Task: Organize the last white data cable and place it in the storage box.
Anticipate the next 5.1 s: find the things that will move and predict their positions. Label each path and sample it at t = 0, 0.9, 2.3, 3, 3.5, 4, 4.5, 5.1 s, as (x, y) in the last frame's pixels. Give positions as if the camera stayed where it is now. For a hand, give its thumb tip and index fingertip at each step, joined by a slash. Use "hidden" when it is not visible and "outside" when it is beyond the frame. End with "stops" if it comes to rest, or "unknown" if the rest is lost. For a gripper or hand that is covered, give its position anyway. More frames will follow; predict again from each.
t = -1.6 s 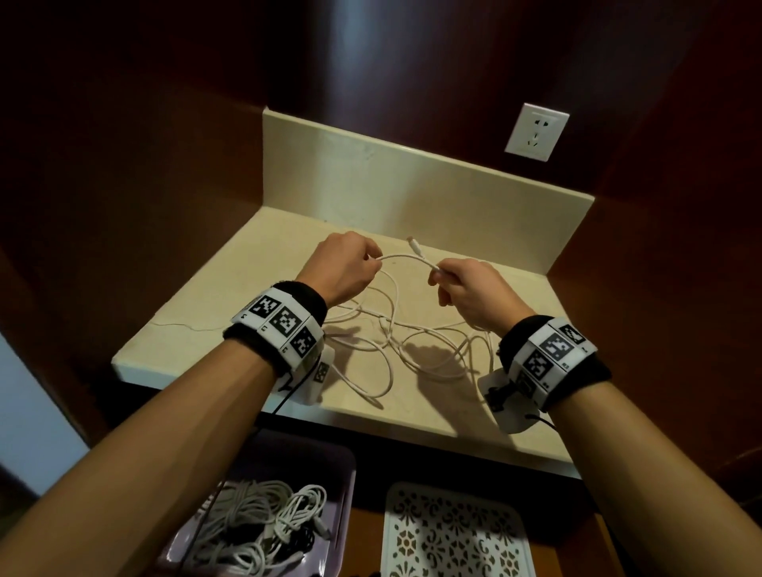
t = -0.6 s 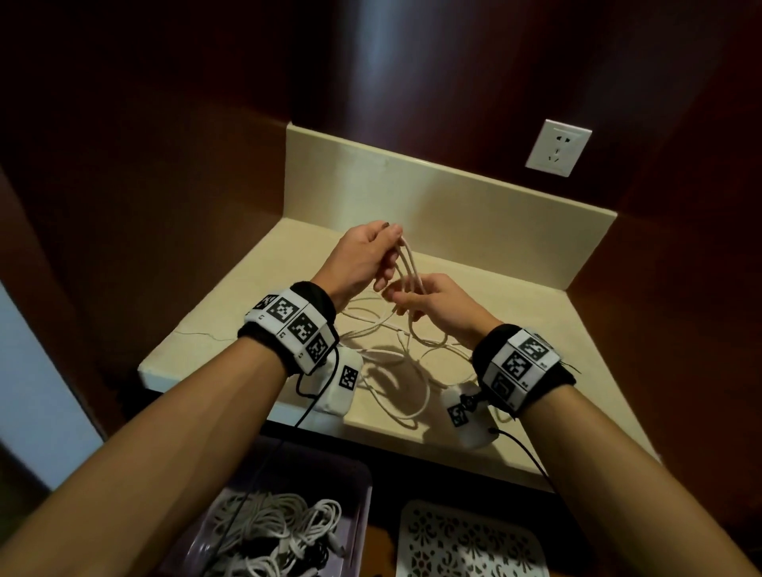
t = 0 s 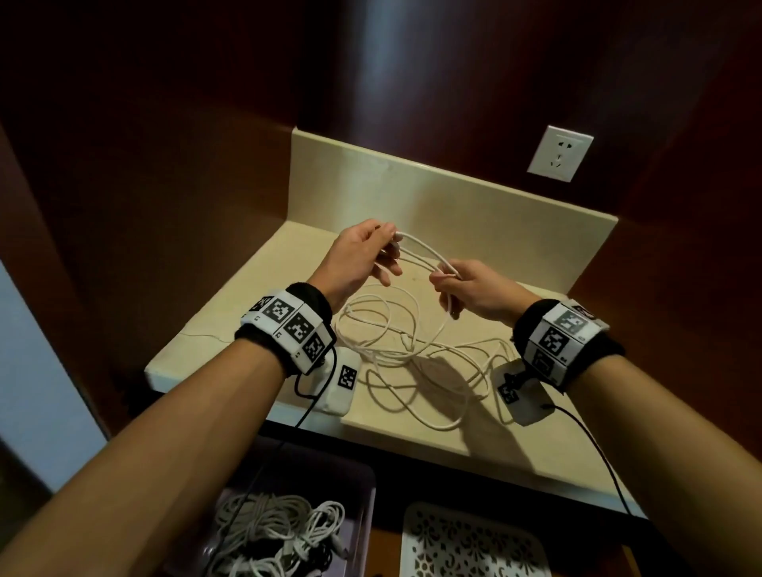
white data cable: (411, 345) (424, 340) (443, 329) (425, 327) (426, 331) (424, 321) (399, 317) (390, 310)
left hand: (391, 225)/(401, 243) (447, 292)/(396, 303) (437, 308)/(407, 312) (392, 308)/(405, 316) (423, 308)/(422, 292) (446, 288)/(423, 304) (403, 256)/(384, 278) (383, 257)/(363, 275)
right hand: (429, 275)/(432, 292) (447, 291)/(457, 297) (466, 305)/(458, 276) (447, 305)/(454, 312) (445, 287)/(455, 291) (453, 283)/(461, 282) (412, 322)/(422, 313) (395, 362)/(405, 365)

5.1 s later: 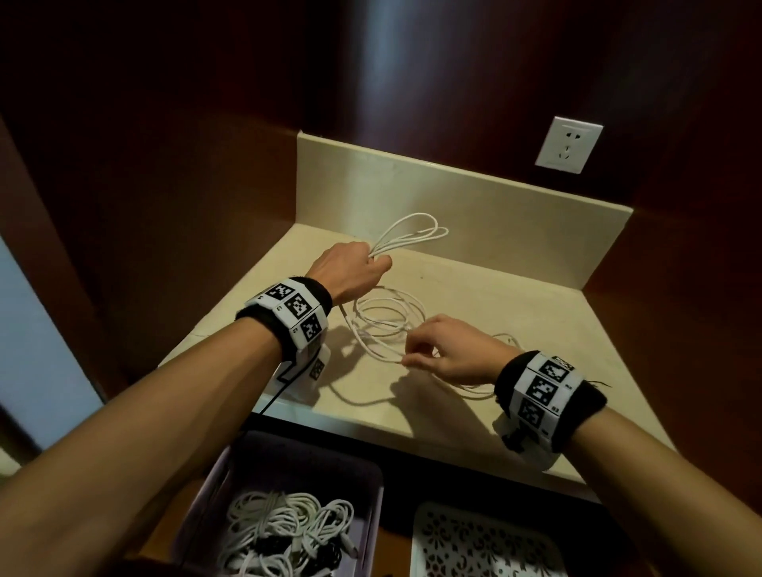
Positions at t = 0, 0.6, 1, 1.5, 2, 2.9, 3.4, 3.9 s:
white data cable: (393, 307) (412, 304) (412, 300) (413, 304) (440, 294) (439, 301) (426, 301) (401, 305)
left hand: (385, 255)/(365, 273) (395, 303)/(368, 303) (389, 286)/(362, 295) (396, 303)/(385, 304) (429, 304)/(416, 286) (429, 290)/(412, 290) (413, 303)/(407, 309) (396, 316)/(382, 315)
right hand: (399, 359)/(409, 362) (438, 277)/(450, 288) (424, 319)/(438, 236) (423, 297)/(439, 301) (445, 295)/(462, 307) (439, 320)/(440, 299) (418, 315)/(436, 313) (410, 314)/(412, 320)

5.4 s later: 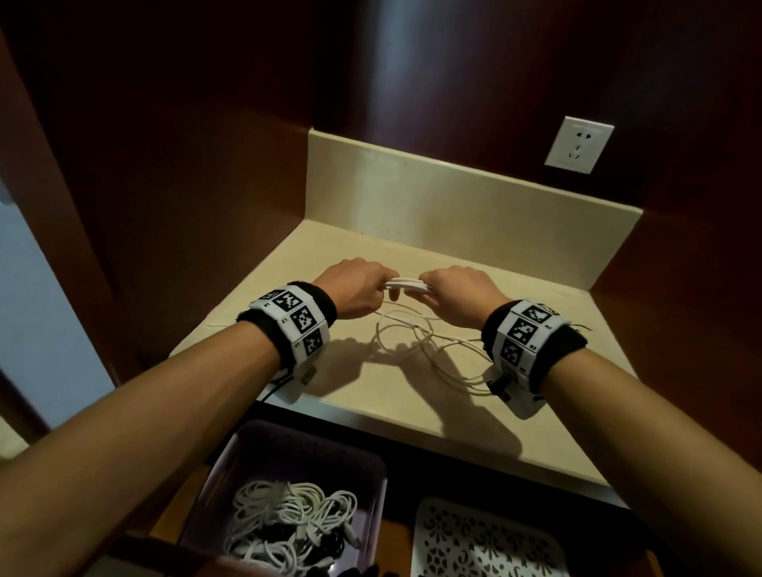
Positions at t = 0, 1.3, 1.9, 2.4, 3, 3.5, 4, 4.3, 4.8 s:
white data cable: (407, 288) (431, 301) (431, 311) (417, 301) (412, 291) (408, 299) (408, 310) (408, 312) (414, 301)
left hand: (376, 285)/(395, 296) (427, 335)/(415, 326) (416, 316)/(401, 313) (404, 303)/(382, 309) (382, 299)/(383, 267) (374, 301)/(393, 285) (379, 316)/(400, 269) (400, 336)/(388, 315) (403, 307)/(391, 311)
right hand: (405, 286)/(426, 293) (438, 305)/(433, 306) (450, 310)/(458, 315) (427, 304)/(442, 299) (447, 290)/(448, 298) (442, 305)/(422, 310) (436, 315)/(432, 324) (427, 312)/(423, 320) (424, 296)/(442, 303)

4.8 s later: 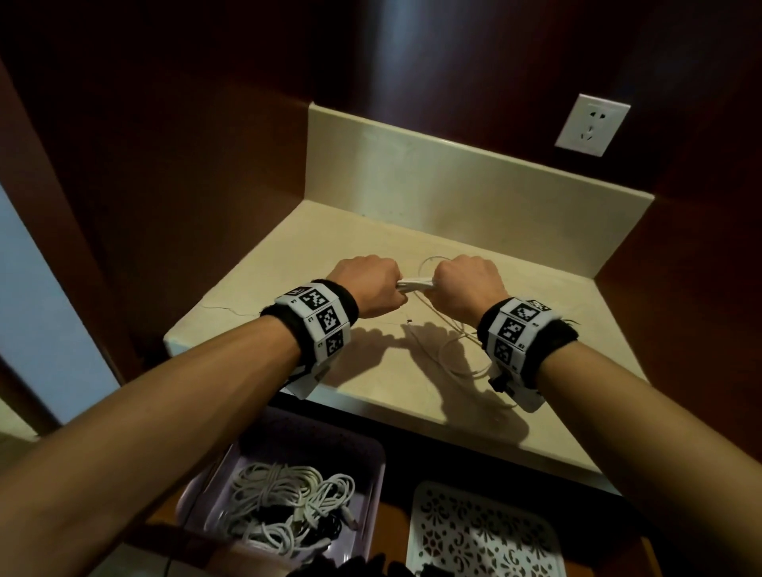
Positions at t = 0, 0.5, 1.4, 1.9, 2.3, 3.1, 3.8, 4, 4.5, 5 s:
white data cable: (416, 285) (426, 285) (425, 292) (422, 287) (421, 302) (422, 309) (415, 284) (416, 284) (424, 290) (442, 286)
left hand: (405, 291)/(392, 295) (409, 301)/(399, 265) (406, 292)/(396, 296) (390, 293)/(401, 296) (400, 312)/(408, 316) (403, 310)/(405, 314) (383, 281)/(398, 291) (399, 289)/(392, 290) (416, 295)/(391, 300) (429, 290)/(394, 302)
right hand: (426, 281)/(445, 288) (431, 292)/(438, 295) (434, 312)/(447, 293) (431, 294)/(455, 303) (421, 307)/(441, 315) (423, 336)/(434, 337) (424, 295)/(420, 302) (406, 300)/(431, 306) (429, 301)/(439, 304) (447, 309)/(457, 283)

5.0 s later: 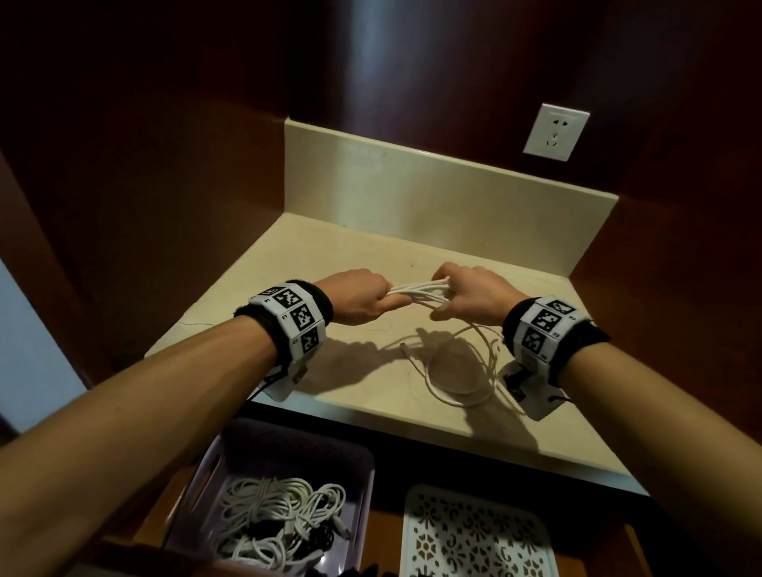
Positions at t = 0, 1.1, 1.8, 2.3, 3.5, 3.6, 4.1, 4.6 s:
white data cable: (420, 292) (410, 272) (410, 271) (402, 293) (404, 270) (404, 265) (424, 244) (474, 226)
left hand: (408, 296)/(375, 310) (419, 324)/(381, 304) (390, 289)/(370, 300) (394, 301)/(379, 304) (361, 297)/(354, 258) (365, 295)/(359, 262) (365, 304)/(375, 289) (347, 306)/(337, 281)
right hand: (427, 313)/(436, 288) (444, 282)/(434, 284) (447, 279)/(436, 283) (419, 294)/(408, 282) (413, 275)/(427, 292) (412, 272)/(427, 289) (422, 252)/(440, 279) (477, 237)/(492, 264)

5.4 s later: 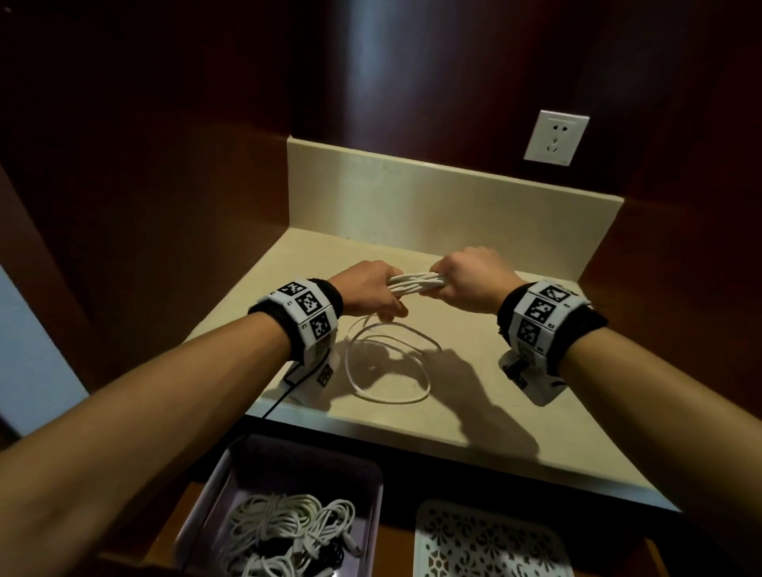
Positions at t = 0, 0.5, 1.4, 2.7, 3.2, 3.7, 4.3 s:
white data cable: (416, 283) (414, 286) (398, 319) (407, 294) (401, 300) (404, 295) (426, 296)
left hand: (405, 313)/(401, 304) (384, 278)/(389, 281) (368, 316)/(366, 313) (375, 300)/(395, 287) (384, 307)/(374, 308) (395, 313)/(378, 315) (395, 298)/(385, 299)
right hand: (420, 284)/(433, 289) (413, 321)/(399, 306) (415, 349)/(429, 351) (421, 309)/(410, 316) (398, 319)/(422, 326) (405, 316)/(423, 311) (447, 330)/(453, 331)

